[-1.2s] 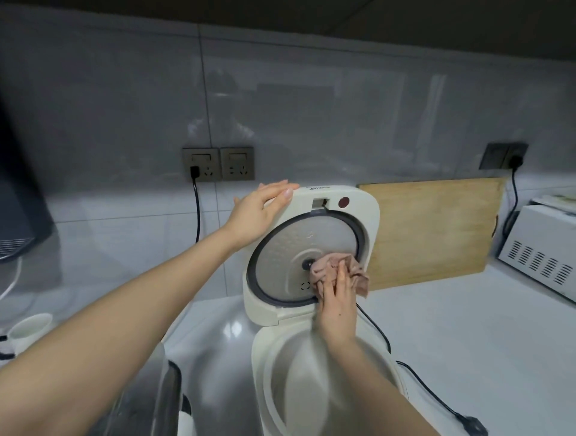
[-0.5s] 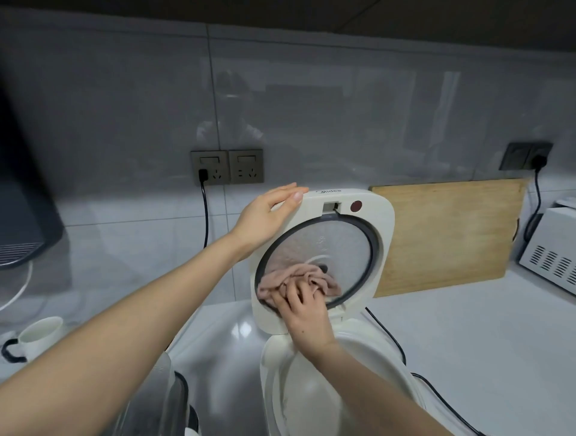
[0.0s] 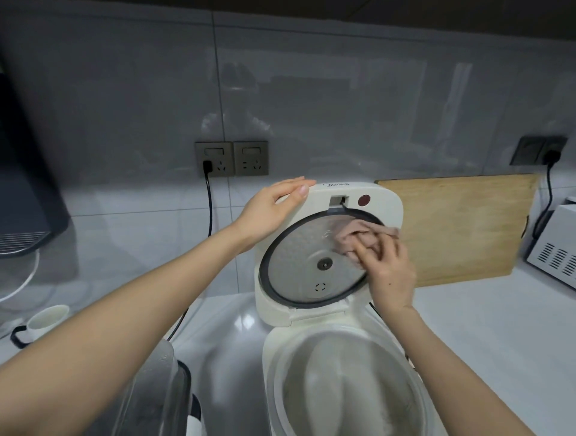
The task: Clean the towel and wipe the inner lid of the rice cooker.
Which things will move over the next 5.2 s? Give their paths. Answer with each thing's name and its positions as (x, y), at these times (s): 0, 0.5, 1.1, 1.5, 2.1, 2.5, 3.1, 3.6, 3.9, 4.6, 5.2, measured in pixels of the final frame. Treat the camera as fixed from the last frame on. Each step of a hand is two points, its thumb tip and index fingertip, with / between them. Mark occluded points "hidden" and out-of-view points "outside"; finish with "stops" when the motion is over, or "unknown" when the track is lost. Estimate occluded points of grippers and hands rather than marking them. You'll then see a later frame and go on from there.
pink towel: (362, 237) (326, 298) (372, 312) (363, 317) (296, 348) (455, 350) outside outside outside outside hidden
white rice cooker lid: (325, 254) (326, 256) (328, 260) (327, 257) (327, 264) (346, 285) (439, 418) outside outside outside hidden
left hand: (308, 189)/(318, 183) (309, 187)/(319, 182) (311, 193)/(321, 187) (310, 190)/(319, 185) (317, 190)/(325, 185) (337, 215)/(341, 208) outside/(390, 428) outside outside outside outside
right hand: (366, 253)/(351, 235) (316, 320)/(314, 303) (367, 325)/(369, 335) (336, 333)/(329, 327) (326, 352)/(287, 354) (498, 347)/(467, 321) outside outside/(523, 412) outside outside unknown

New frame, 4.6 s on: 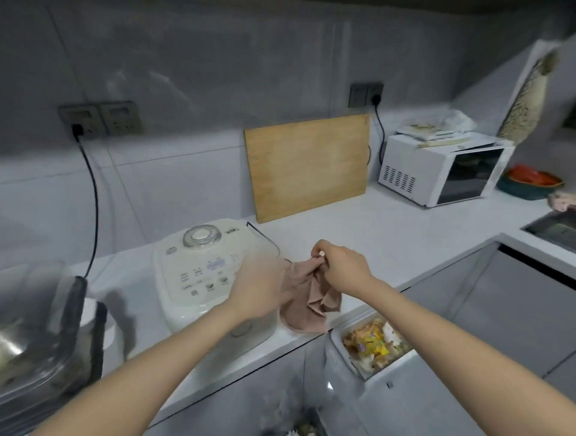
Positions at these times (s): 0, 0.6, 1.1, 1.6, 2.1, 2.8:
pink towel: (309, 294) (522, 286) outside outside outside outside
left hand: (295, 289)/(293, 262) (526, 265)/(496, 261) outside outside outside outside
right hand: (325, 261)/(313, 252) outside outside outside outside outside

